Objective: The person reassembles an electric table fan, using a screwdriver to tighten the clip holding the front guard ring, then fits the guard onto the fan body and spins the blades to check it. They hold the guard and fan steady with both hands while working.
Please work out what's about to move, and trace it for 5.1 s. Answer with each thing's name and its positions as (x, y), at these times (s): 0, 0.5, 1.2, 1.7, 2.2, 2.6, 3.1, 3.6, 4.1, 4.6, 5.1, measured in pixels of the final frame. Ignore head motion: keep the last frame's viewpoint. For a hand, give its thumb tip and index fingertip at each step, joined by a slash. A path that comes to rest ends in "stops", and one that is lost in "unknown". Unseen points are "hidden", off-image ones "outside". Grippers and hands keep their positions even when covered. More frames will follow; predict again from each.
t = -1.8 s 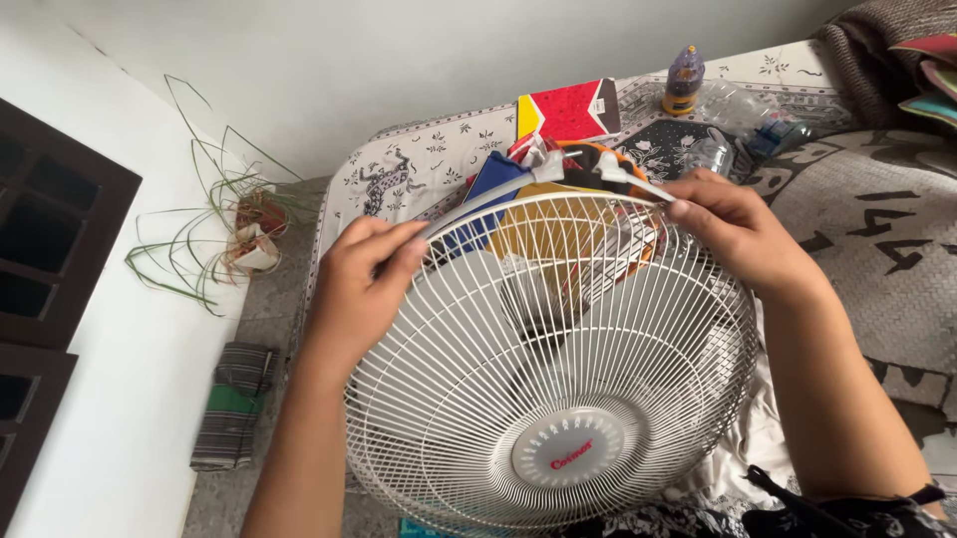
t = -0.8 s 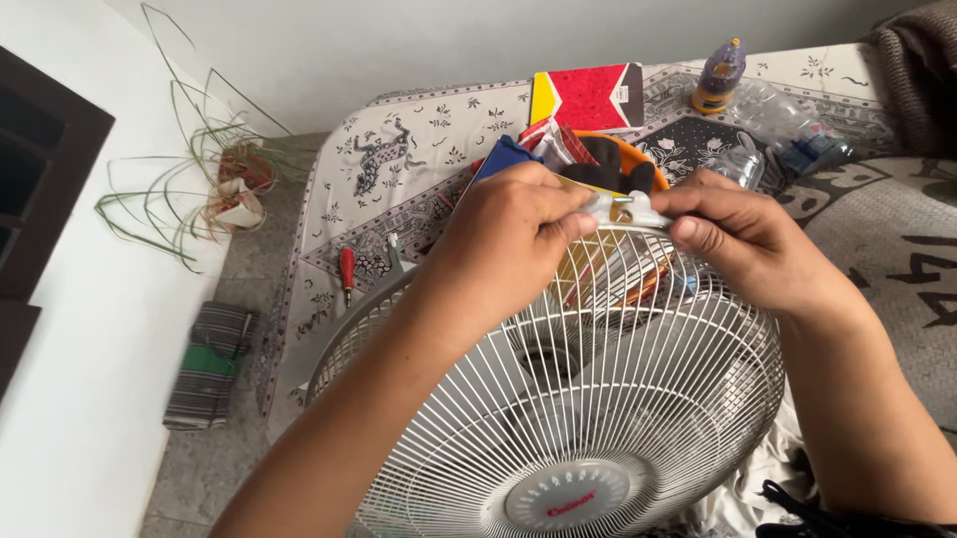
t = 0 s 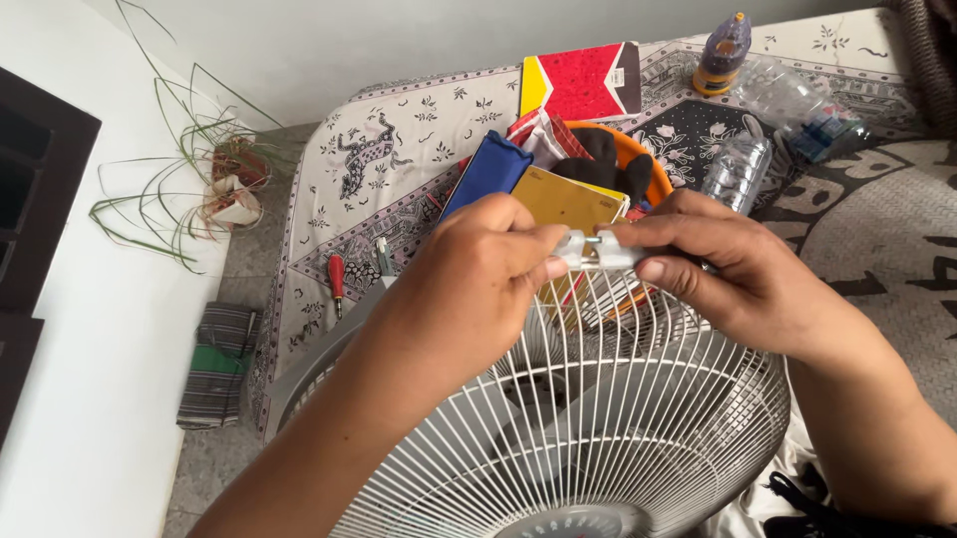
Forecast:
white table fan with wire guard: (553, 418) (581, 362) (595, 328) (582, 332) (579, 338) (565, 394) (491, 469) (474, 481) (488, 479) (509, 441) (509, 435)
left hand: (565, 265)/(561, 248) (560, 250)/(564, 224) (567, 246)/(567, 221) (548, 268)/(554, 242) (552, 271)/(555, 249) (554, 273)/(550, 246) (549, 276)/(523, 227) (568, 302)/(572, 304) (562, 257)/(557, 263) (605, 221)/(604, 198) unknown
right hand: (648, 273)/(618, 240) (639, 262)/(604, 239) (635, 251)/(601, 233) (611, 277)/(586, 264) (601, 268)/(583, 266) (607, 258)/(588, 240) (568, 264)/(563, 236) (567, 285)/(572, 252) (634, 313)/(625, 226) (581, 267)/(576, 269) (559, 245)/(572, 259)

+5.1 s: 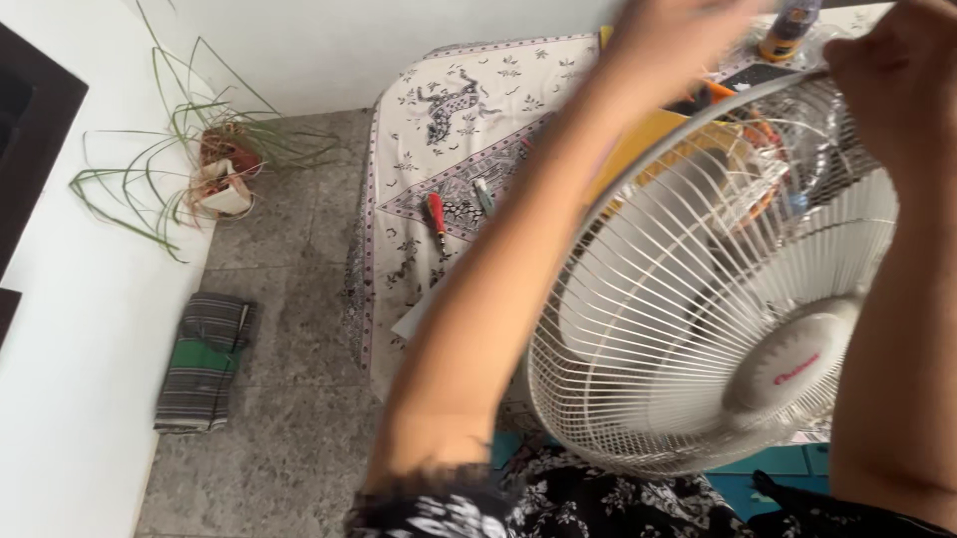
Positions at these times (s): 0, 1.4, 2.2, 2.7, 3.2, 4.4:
white table fan with wire guard: (733, 284) (757, 283) (768, 247) (841, 208) (869, 137) (791, 181)
red and yellow screwdriver: (437, 218) outside outside outside (652, 16) (693, 15)
right hand: (850, 63)/(862, 74) (872, 55)/(845, 40) (817, 41)/(819, 3) (831, 32)/outside (826, 84)/(797, 26) (823, 79)/(792, 49)

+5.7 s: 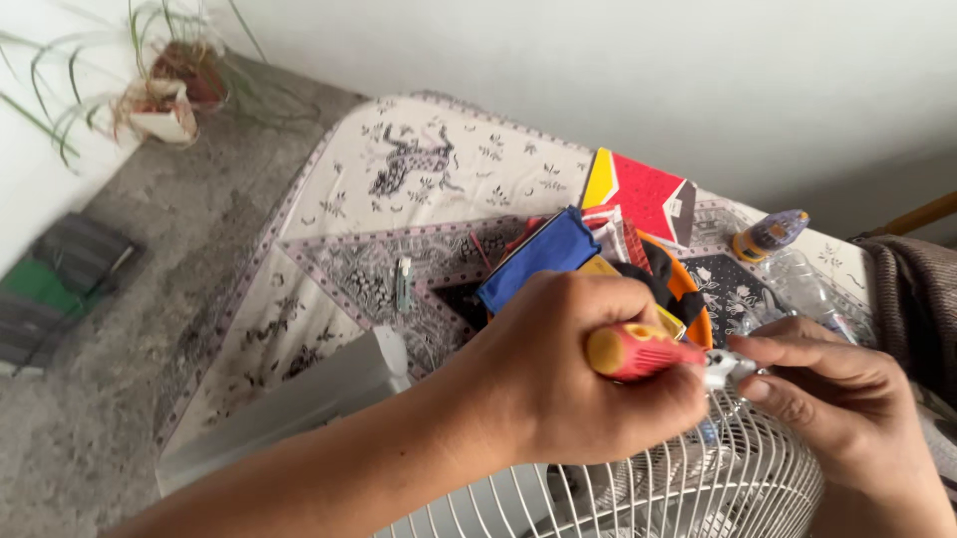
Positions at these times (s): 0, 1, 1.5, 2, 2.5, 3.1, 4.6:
white table fan with wire guard: (628, 486) (594, 489) (599, 484) (591, 499) (557, 507) outside outside
red and yellow screwdriver: (650, 354) (651, 328) (650, 335) (652, 352) (630, 359) (601, 333) (613, 334)
left hand: (696, 382)/(648, 374) (676, 373)/(697, 350) (672, 380)/(693, 349) (686, 401)/(696, 353) (643, 394)/(682, 344) (602, 349)/(571, 307) (593, 354)/(617, 315)
right hand: (754, 393)/(746, 351) (773, 372)/(767, 333) (773, 378)/(765, 339) (762, 376)/(755, 336) (723, 351)/(712, 325) (707, 343)/(696, 316) (705, 355)/(696, 331)

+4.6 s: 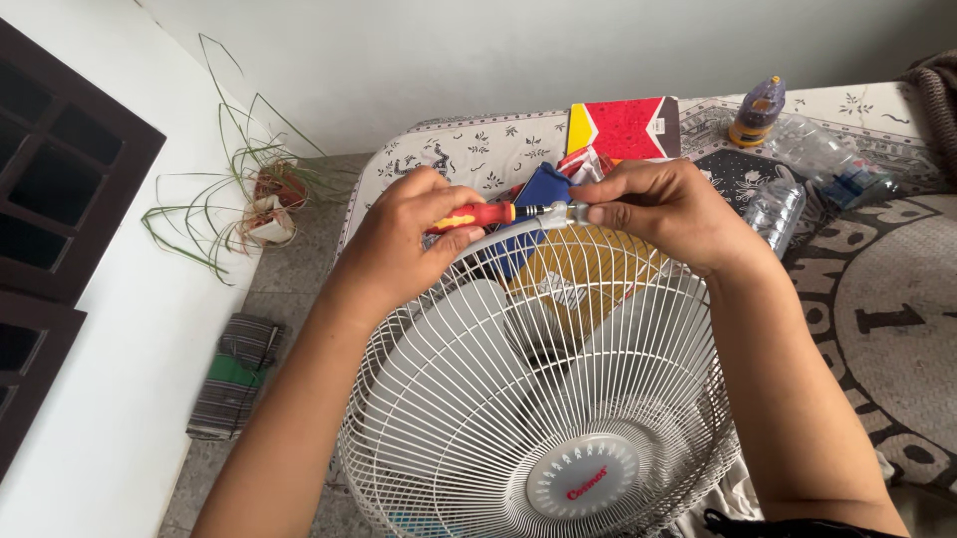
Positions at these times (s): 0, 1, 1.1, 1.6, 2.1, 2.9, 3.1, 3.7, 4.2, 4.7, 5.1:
red and yellow screwdriver: (483, 215) (491, 215) (490, 212) (492, 223) (495, 218) (496, 219) (501, 218) (491, 230) (504, 218) stops
left hand: (476, 233)/(480, 201) (481, 216)/(481, 205) (482, 217)/(482, 203) (490, 231)/(484, 209) (498, 225)/(489, 214) (490, 212)/(491, 203) (496, 220)/(495, 221) (506, 245)/(511, 216) (499, 216)/(491, 221) (511, 233)/(500, 221) (500, 216)/(496, 220)

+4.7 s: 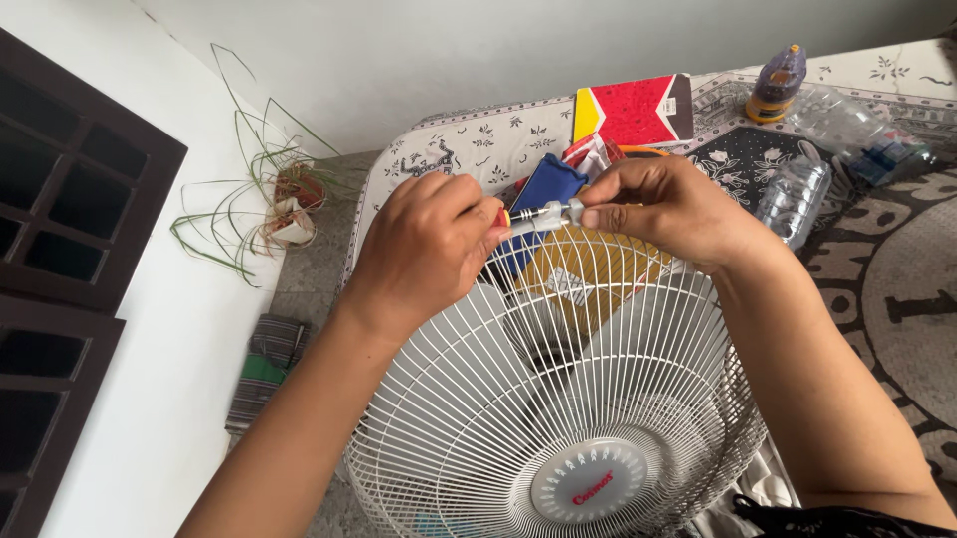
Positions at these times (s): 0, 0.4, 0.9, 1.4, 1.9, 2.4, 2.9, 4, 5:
red and yellow screwdriver: (501, 218) (497, 222) (493, 226) (499, 223) (490, 218) (491, 216) (497, 218) (474, 228) (496, 224)
left hand: (507, 236)/(494, 225) (495, 218)/(493, 222) (508, 239)/(504, 222) (489, 221)/(505, 189) (486, 227)/(488, 212) (487, 238)/(489, 208) (493, 212)/(482, 221) (486, 236)/(483, 222) (495, 242)/(494, 228)

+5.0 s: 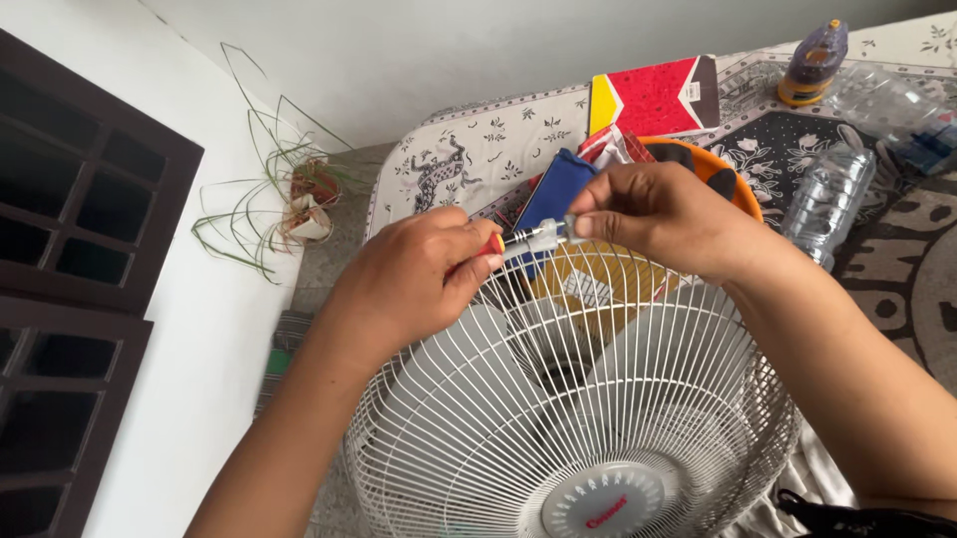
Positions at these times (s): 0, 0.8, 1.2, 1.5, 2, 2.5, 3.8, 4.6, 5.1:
left hand: (494, 263)/(493, 248) (488, 258)/(506, 226) (501, 243)/(492, 246) (502, 243)/(483, 243) (510, 255)/(488, 233) (489, 233)/(484, 237) (491, 248)/(491, 235) (484, 259)/(511, 221) (498, 247)/(490, 239)
right hand: (586, 226)/(577, 222) (591, 235)/(577, 223) (593, 231)/(581, 221) (594, 229)/(581, 218) (592, 229)/(581, 218) (589, 227)/(577, 218) (611, 236)/(588, 222) (602, 225)/(583, 214) (607, 218)/(590, 203)

